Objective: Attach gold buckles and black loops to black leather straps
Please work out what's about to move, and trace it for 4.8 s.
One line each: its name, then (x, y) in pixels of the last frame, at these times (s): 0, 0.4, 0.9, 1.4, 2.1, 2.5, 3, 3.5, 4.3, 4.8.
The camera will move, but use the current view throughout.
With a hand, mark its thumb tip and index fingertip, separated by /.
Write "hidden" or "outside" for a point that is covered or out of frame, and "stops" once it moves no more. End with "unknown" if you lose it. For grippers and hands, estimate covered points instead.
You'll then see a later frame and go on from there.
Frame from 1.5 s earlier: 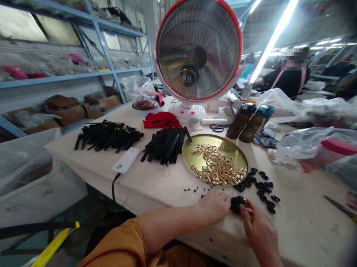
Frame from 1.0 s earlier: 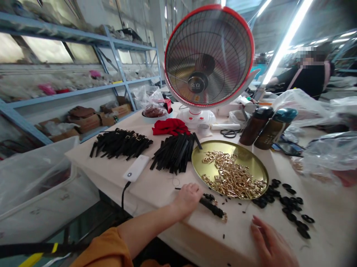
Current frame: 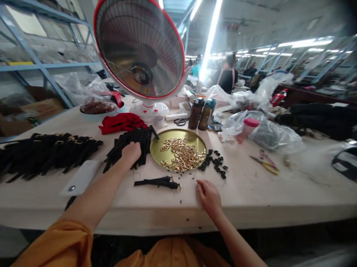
black leather strap: hidden (132, 152) (183, 194) (181, 208) (189, 205) (189, 207) (183, 192) (180, 192) (178, 190) (176, 196)
small black loop: hidden hidden hidden (211, 170) (197, 198) (192, 205) (181, 194) hidden hidden hidden
gold buckle: hidden hidden hidden hidden hidden hidden hidden hidden (187, 188) (187, 198)
left hand: (139, 149)/(139, 146) (145, 150)/(143, 143) (179, 200)/(184, 190) (188, 206)/(191, 201) (193, 208)/(194, 215) (191, 210)/(192, 216) (184, 195)/(187, 193) (182, 191)/(184, 197) (186, 190)/(185, 192) (185, 198)/(183, 201)
right hand: (200, 186)/(197, 182) (203, 185)/(199, 182) (210, 165)/(206, 162) (211, 173)/(210, 171) (201, 198)/(200, 194) (194, 209)/(194, 203) (193, 183)/(191, 184) (190, 157)/(187, 156) (185, 188)/(184, 187) (187, 206)/(190, 209)

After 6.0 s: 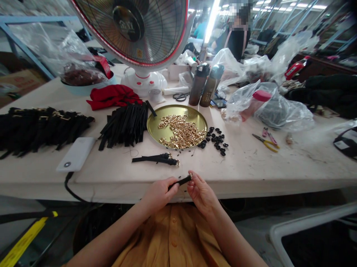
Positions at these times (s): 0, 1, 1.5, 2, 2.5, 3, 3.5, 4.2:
black leather strap: (176, 185) (181, 184) (184, 187) (185, 186) (186, 178) (193, 167) (191, 171) (186, 171)
gold buckle: (191, 176) (185, 182) (185, 186) (185, 184) (187, 177) (194, 166) hidden hidden
left hand: (179, 185)/(183, 187) (187, 186)/(186, 187) (189, 189)/(185, 193) (188, 188)/(183, 193) (189, 180)/(185, 186) (197, 167)/(198, 167) (198, 170)/(198, 173) (192, 169)/(192, 172)
right hand: (192, 175)/(191, 172) (187, 181)/(187, 182) (192, 180)/(190, 186) (189, 186)/(189, 186) (189, 177)/(191, 180) (213, 156)/(207, 159) (224, 146)/(224, 147) (210, 145)/(209, 141)

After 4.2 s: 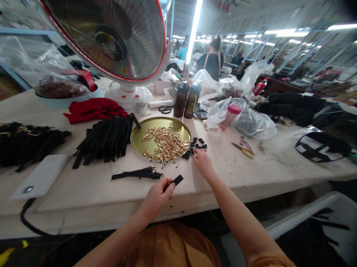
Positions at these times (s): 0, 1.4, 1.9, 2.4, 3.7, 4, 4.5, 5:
black leather strap: (169, 186) (169, 191) (170, 198) (171, 201) (163, 222) (162, 223) (163, 224) (163, 235)
gold buckle: hidden hidden hidden (174, 200) (179, 212) (176, 217) (179, 217) (178, 231)
small black loop: (194, 152) (181, 185) (181, 192) hidden hidden hidden hidden hidden
left hand: (174, 184)/(176, 186) (172, 191)/(174, 193) (174, 199)/(173, 206) (172, 202)/(176, 195) (167, 228)/(165, 223) (166, 225)/(166, 230) (162, 228)/(164, 229) (165, 237)/(162, 241)
right hand: (194, 156)/(193, 153) (184, 184)/(183, 186) (181, 189)/(182, 190) (178, 195)/(177, 196) (175, 215)/(177, 217) (170, 218)/(171, 216) (171, 220)/(173, 218) (169, 230)/(171, 228)

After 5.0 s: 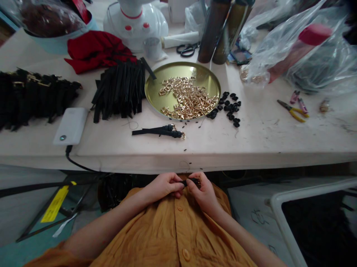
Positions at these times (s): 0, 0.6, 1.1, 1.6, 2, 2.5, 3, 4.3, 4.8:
black leather strap: (184, 183) (184, 193) (182, 189) (181, 187) (183, 190) (183, 194) (184, 192) (185, 197) (181, 182)
gold buckle: (197, 182) (197, 192) (197, 189) (197, 187) (197, 189) (197, 195) (198, 191) hidden hidden
left hand: (185, 186)/(182, 187) (186, 193)/(183, 195) (185, 195)/(183, 189) (184, 193)/(185, 188) (184, 194)/(180, 199) (182, 197)/(180, 202) (184, 194)/(179, 200) (184, 198)/(180, 205) (183, 187)/(183, 191)
right hand: (189, 181)/(190, 179) (188, 192)/(189, 192) (189, 187)/(190, 188) (189, 184)/(191, 186) (189, 188)/(190, 190) (189, 194)/(189, 195) (191, 190)/(190, 191) (194, 190)/(190, 186) (186, 191)/(182, 180)

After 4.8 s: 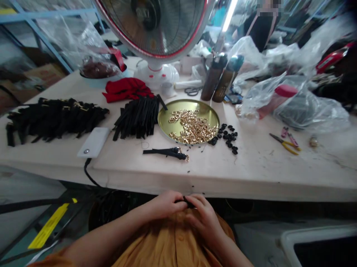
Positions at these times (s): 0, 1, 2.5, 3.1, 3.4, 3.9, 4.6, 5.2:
black leather strap: (185, 202) (166, 148) stops
black leather strap: hidden hidden (185, 152) (181, 167) (183, 176) (188, 184) stops
gold buckle: hidden hidden hidden (211, 124) (203, 146) (208, 154) stops
left hand: (187, 206)/(186, 212) (135, 118)/(131, 117) (188, 154)/(187, 155) (185, 159)/(189, 149) (187, 167)/(191, 156) (191, 172)/(193, 162) (195, 168)/(196, 162) (193, 168)/(195, 161)
right hand: (189, 212)/(186, 199) (183, 162)/(185, 152) (202, 136)/(199, 137) (212, 124)/(211, 126) (206, 144)/(203, 144) (218, 152)/(217, 149) (233, 155)/(234, 157) (238, 151)/(238, 150)

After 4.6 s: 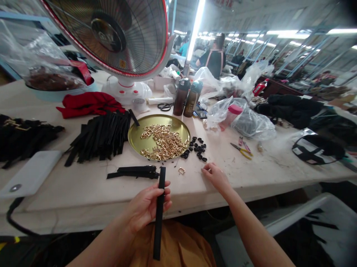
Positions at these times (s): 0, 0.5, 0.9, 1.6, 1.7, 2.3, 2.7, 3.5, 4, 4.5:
black leather strap: (160, 211) (157, 213) (159, 209) (165, 217) (162, 210) (161, 199) (160, 202) (160, 191) (158, 196) (156, 201)
gold buckle: (182, 171) (182, 171) (182, 171) (182, 171) (182, 171) (182, 171) (182, 171) (178, 174) (166, 205) (176, 193)
small black loop: (204, 159) (208, 163) (208, 163) (185, 179) (183, 178) (177, 183) (173, 191) hidden hidden hidden
left hand: (165, 192)/(168, 183) (163, 192)/(166, 183) (165, 190)/(167, 182) (174, 199)/(180, 192) (173, 195)/(177, 195) (165, 197)/(166, 206) (164, 202)/(166, 192) (164, 189)/(165, 196) (167, 196)/(169, 194) (164, 200)/(165, 206)
right hand: (204, 169)/(205, 171) (208, 164)/(208, 164) (208, 165)/(207, 162) (187, 177)/(187, 179) (186, 177)/(185, 178) (180, 185)/(179, 178) (172, 195)/(175, 180) (179, 175)/(178, 176) (166, 201)/(163, 189) (177, 192)/(178, 191)

